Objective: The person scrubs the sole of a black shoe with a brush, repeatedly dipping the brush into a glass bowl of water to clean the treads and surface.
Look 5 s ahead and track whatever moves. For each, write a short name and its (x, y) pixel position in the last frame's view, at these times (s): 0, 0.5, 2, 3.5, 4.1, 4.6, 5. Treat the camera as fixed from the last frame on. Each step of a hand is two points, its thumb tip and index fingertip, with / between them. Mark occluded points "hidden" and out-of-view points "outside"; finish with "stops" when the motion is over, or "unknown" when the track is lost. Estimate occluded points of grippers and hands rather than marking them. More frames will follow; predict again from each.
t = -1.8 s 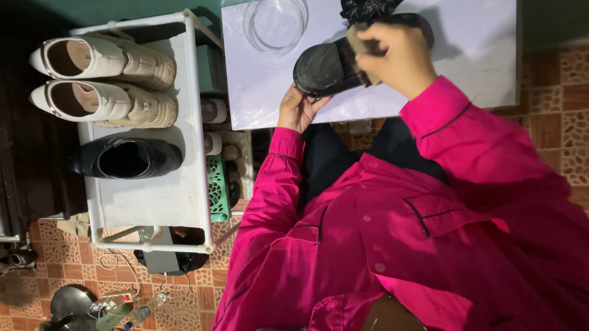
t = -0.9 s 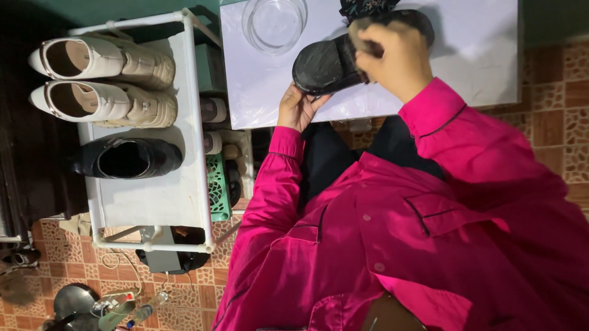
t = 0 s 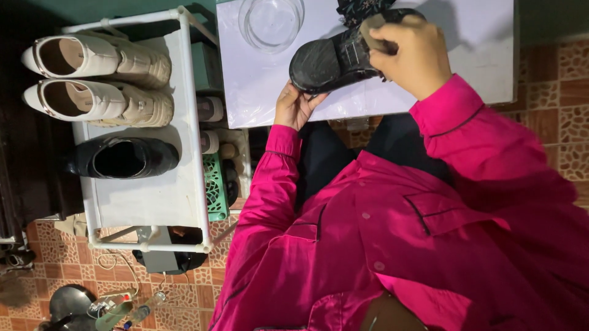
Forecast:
black heeled shoe: (357, 51) (357, 51) (356, 54) (356, 62) stops
wooden shoe brush: (377, 39) (355, 56) (406, 53) (382, 21) (368, 24) (361, 30) (386, 12)
right hand: (376, 53)/(372, 30) (378, 50)/(350, 63) (416, 55)/(407, 60) (396, 13)/(380, 13) (370, 27)/(363, 20) (361, 34)/(352, 28) (385, 17)/(381, 8)

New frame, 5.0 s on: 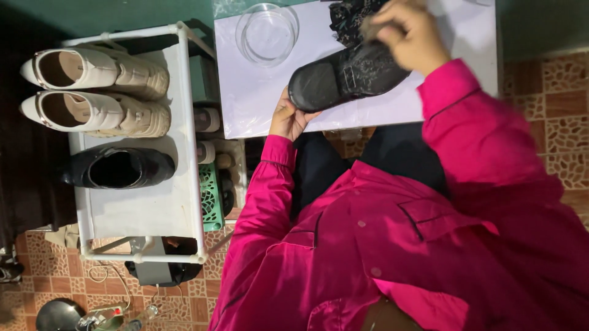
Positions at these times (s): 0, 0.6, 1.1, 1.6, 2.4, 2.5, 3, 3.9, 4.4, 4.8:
black heeled shoe: (353, 71) (357, 84) (356, 89) (357, 95) (361, 91) (357, 94) (359, 92) (355, 88) (354, 78) (354, 69)
wooden shoe brush: (379, 26) (417, 31) (415, 34) (387, 69) (432, 34) (394, 61) (377, 79) (391, 49) (403, 34) (433, 39)
right hand: (378, 30)/(374, 22) (419, 35)/(416, 24) (412, 39)/(411, 31) (391, 66)/(392, 62) (425, 40)/(425, 30) (399, 64)/(398, 56) (378, 83)/(377, 79) (389, 55)/(388, 50) (399, 46)/(398, 35) (432, 43)/(434, 29)

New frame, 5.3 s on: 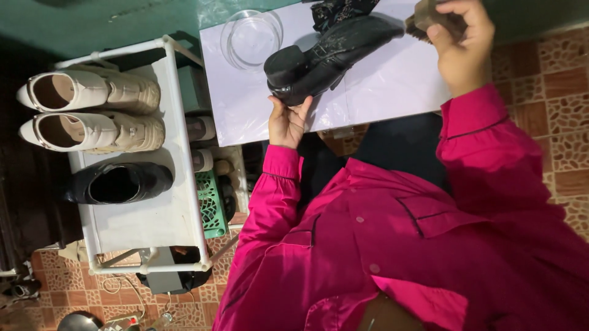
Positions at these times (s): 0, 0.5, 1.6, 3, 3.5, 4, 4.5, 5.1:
black heeled shoe: (329, 57) (352, 82) (341, 59) (342, 86) (339, 83) (336, 76) (338, 74) (338, 70)
wooden shoe brush: (433, 21) (478, 22) (476, 29) (412, 30) (399, 37) (373, 39) (393, 20) (401, 25)
left hand: (272, 96)/(286, 84) (290, 122)/(296, 98) (276, 89)/(294, 78) (279, 81)/(286, 73) (284, 84)/(291, 89) (286, 82)/(289, 91) stops
right hand: (434, 27)/(439, 11) (482, 15)/outside (478, 23)/(493, 18) (412, 32)/(414, 16) (401, 43)/(401, 24) (378, 42)/(367, 44) (392, 31)/(388, 24) (398, 35)/outside

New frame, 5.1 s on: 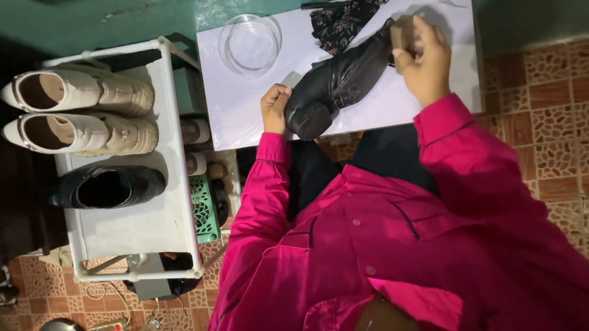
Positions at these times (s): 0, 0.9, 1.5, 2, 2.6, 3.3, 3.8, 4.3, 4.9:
wooden shoe brush: (402, 39) (396, 45) (361, 72) (361, 57) (334, 75) (350, 51) (372, 28) (397, 14) (388, 17)
right hand: (399, 49)/(414, 15) (387, 59)/(404, 28) (362, 81)/(370, 54) (376, 73)/(361, 50) (345, 69)/(321, 83) (365, 43)/(341, 48) (386, 28)/(369, 24) (406, 17)/(397, 3) (404, 9)/outside

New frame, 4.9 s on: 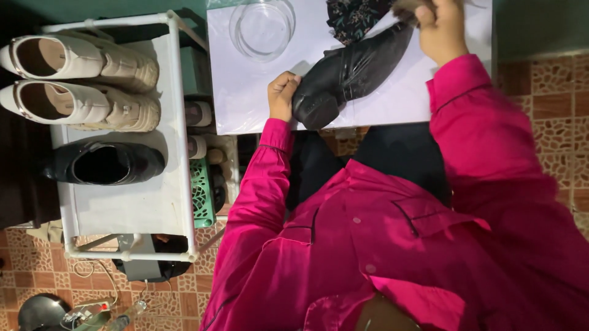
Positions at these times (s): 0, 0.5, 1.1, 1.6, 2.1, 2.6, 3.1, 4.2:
wooden shoe brush: (410, 10) (414, 3) (372, 45) (364, 56) (362, 73) (392, 33) (379, 47) (289, 9)
right hand: (428, 4)/outside (426, 4)/outside (394, 43)/(375, 40) (373, 54)/(362, 56) (358, 71)/(362, 66) (397, 48)/(389, 49) (388, 60)/(382, 58) (288, 1)/(307, 20)

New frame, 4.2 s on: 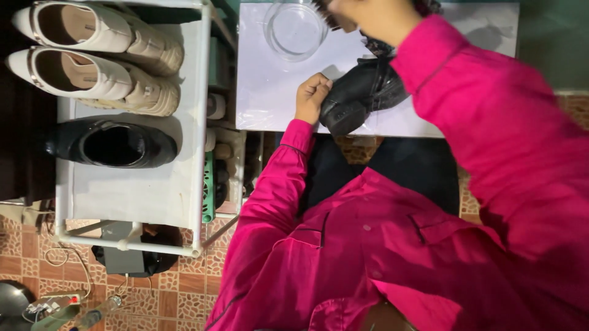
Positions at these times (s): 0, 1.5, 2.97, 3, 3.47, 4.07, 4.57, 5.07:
black heeled shoe: (375, 86) (356, 99) (351, 100) (351, 101) (363, 89) (373, 91) stops
wooden shoe brush: (333, 13) (287, 42) (282, 20) (283, 18) (304, 3) (353, 57) (383, 60) (369, 77)
right hand: (334, 5)/(349, 26) (299, 36)/(284, 35) (293, 24)/(283, 11) (292, 23)/(285, 9) outside (367, 51)/(349, 42) (394, 72)/(366, 72) (382, 87)/(357, 84)

